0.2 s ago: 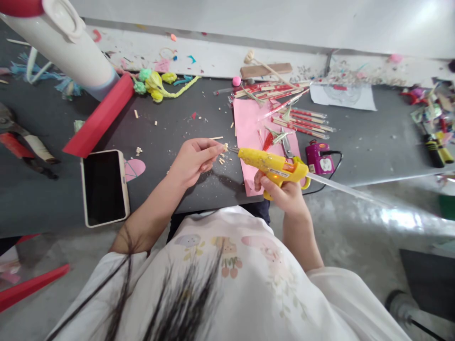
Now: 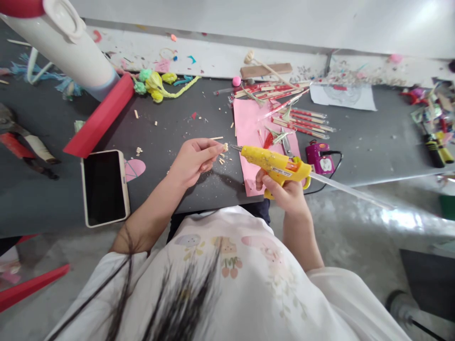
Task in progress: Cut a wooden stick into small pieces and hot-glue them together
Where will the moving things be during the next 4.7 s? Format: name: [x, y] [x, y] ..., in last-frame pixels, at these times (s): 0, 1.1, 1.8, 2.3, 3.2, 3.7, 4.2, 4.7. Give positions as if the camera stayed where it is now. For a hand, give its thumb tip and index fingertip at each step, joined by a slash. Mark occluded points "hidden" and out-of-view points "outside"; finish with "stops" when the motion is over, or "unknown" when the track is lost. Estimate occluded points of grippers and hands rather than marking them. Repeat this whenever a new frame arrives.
yellow hot glue gun: [276, 165] [266, 139] [268, 141] [265, 141] [267, 151] [259, 164] stops
small cluster of glued wooden pieces: [225, 147] [234, 153] [239, 157] [229, 145] [222, 138] stops
left hand: [227, 148]/[224, 151] [238, 154]/[230, 158] [242, 159]/[235, 161] [232, 148]/[227, 152] [224, 140]/[223, 144] [219, 137]/[219, 143] [222, 139]/[222, 144] [223, 140]/[222, 145]
right hand: [261, 176]/[259, 181] [237, 159]/[247, 149] [240, 159]/[246, 150] [245, 157]/[250, 151] [251, 159]/[249, 158] [245, 175]/[241, 178] stops

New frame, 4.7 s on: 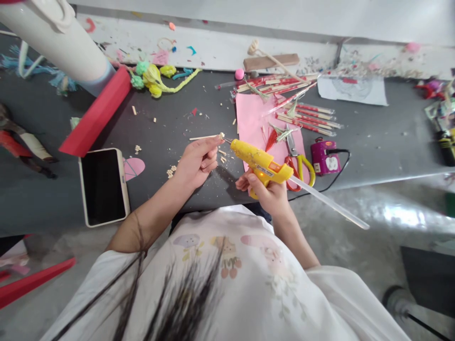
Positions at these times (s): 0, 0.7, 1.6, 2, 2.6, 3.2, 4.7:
yellow hot glue gun: [262, 162] [263, 163] [267, 163] [276, 145] [256, 148] [246, 152] [246, 152]
left hand: [224, 139]/[223, 144] [223, 138]/[224, 143] [221, 137]/[222, 141] [220, 134]/[220, 140] [219, 133]/[219, 139] [218, 132]/[218, 139] [222, 138]/[218, 144]
right hand: [246, 175]/[241, 181] [248, 175]/[244, 181] [252, 174]/[246, 178] [266, 160]/[275, 146] [260, 159]/[260, 151] [245, 146]/[236, 148] [225, 138]/[225, 139]

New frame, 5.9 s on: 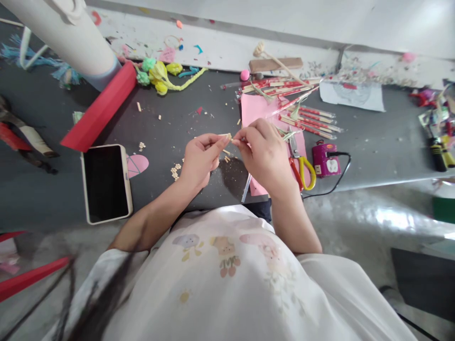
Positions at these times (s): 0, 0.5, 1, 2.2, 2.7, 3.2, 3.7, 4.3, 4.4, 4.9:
small cluster of glued wooden pieces: [229, 136] [229, 137] [229, 137] [231, 138] [234, 141] [233, 142] [236, 142] [237, 143] stops
left hand: [233, 137]/[227, 145] [234, 138]/[228, 145] [233, 138]/[227, 146] [234, 139]/[230, 143] [236, 139]/[232, 140] [235, 142]/[231, 146] [239, 142]/[235, 136] [239, 141]/[233, 144] [240, 142]/[233, 145] [241, 148]/[235, 147]
right hand: [238, 139]/[233, 141] [236, 139]/[233, 142] [234, 140]/[235, 140] [236, 142]/[236, 142] [241, 146]/[239, 145] [238, 146]/[238, 147] [237, 144]/[240, 145] [238, 144]/[239, 142] [239, 144]/[239, 143] [238, 146]/[240, 148]

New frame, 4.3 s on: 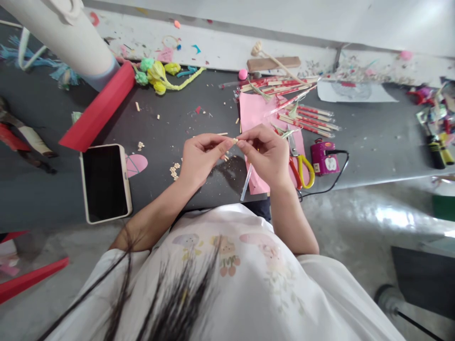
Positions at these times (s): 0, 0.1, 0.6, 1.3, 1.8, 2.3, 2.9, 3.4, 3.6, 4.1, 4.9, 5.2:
left hand: [237, 140]/[231, 142] [237, 140]/[231, 143] [239, 146]/[233, 146] [238, 145]/[235, 145] [238, 148]/[234, 142] [241, 148]/[235, 142] [240, 149]/[235, 144] [238, 146]/[234, 142] [240, 146]/[235, 144] [242, 149]/[235, 147] [239, 146]/[236, 145] [239, 144]/[236, 145]
right hand: [236, 142]/[237, 141] [237, 142]/[237, 141] [236, 144]/[238, 146] [239, 146]/[242, 144] [241, 147]/[242, 145] stops

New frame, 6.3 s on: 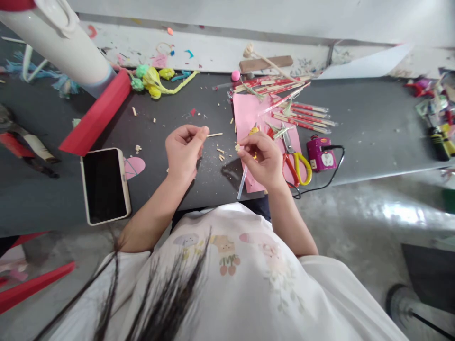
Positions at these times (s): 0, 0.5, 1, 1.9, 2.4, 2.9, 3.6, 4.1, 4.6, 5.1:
yellow hot glue gun: [253, 147] [253, 147] [253, 147] [255, 148] [255, 147] [284, 143] [274, 153] stops
small cluster of glued wooden pieces: [237, 148] [242, 147] [236, 149] [220, 136] [220, 135] [220, 135] [224, 138] stops
left hand: [210, 124]/[203, 137] [229, 141]/[210, 159] [236, 151]/[234, 153] [220, 137]/[217, 142] [219, 137]/[216, 142] [221, 138]/[217, 142] [227, 139]/[222, 143] stops
right hand: [239, 151]/[238, 146] [243, 151]/[243, 147] [237, 153]/[236, 147] [258, 162]/[263, 150] [257, 160]/[260, 150] [285, 153]/[274, 158] [268, 167]/[257, 172] [265, 169]/[259, 179] stops

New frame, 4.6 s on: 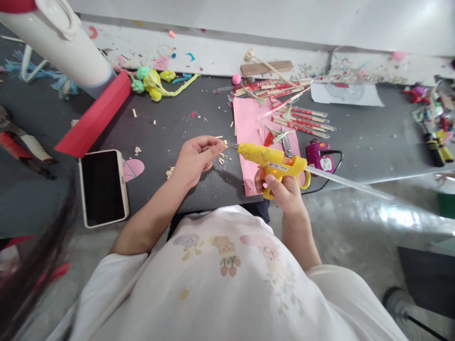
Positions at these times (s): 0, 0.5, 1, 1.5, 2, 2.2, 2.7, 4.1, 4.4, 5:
yellow hot glue gun: [272, 161] [273, 161] [273, 162] [273, 162] [274, 162] [274, 161] hidden [256, 139] stops
small cluster of glued wooden pieces: [225, 143] [226, 144] [225, 144] [226, 144] [225, 144] [226, 145] [213, 133] [207, 131] [208, 132] [213, 138]
left hand: [228, 145]/[222, 147] [229, 146]/[223, 148] [229, 146]/[223, 147] [229, 146]/[222, 148] [229, 146]/[222, 147] [229, 147]/[223, 148] [216, 134]/[212, 139] [209, 130]/[204, 138] [210, 131]/[205, 140] [214, 136]/[209, 145]

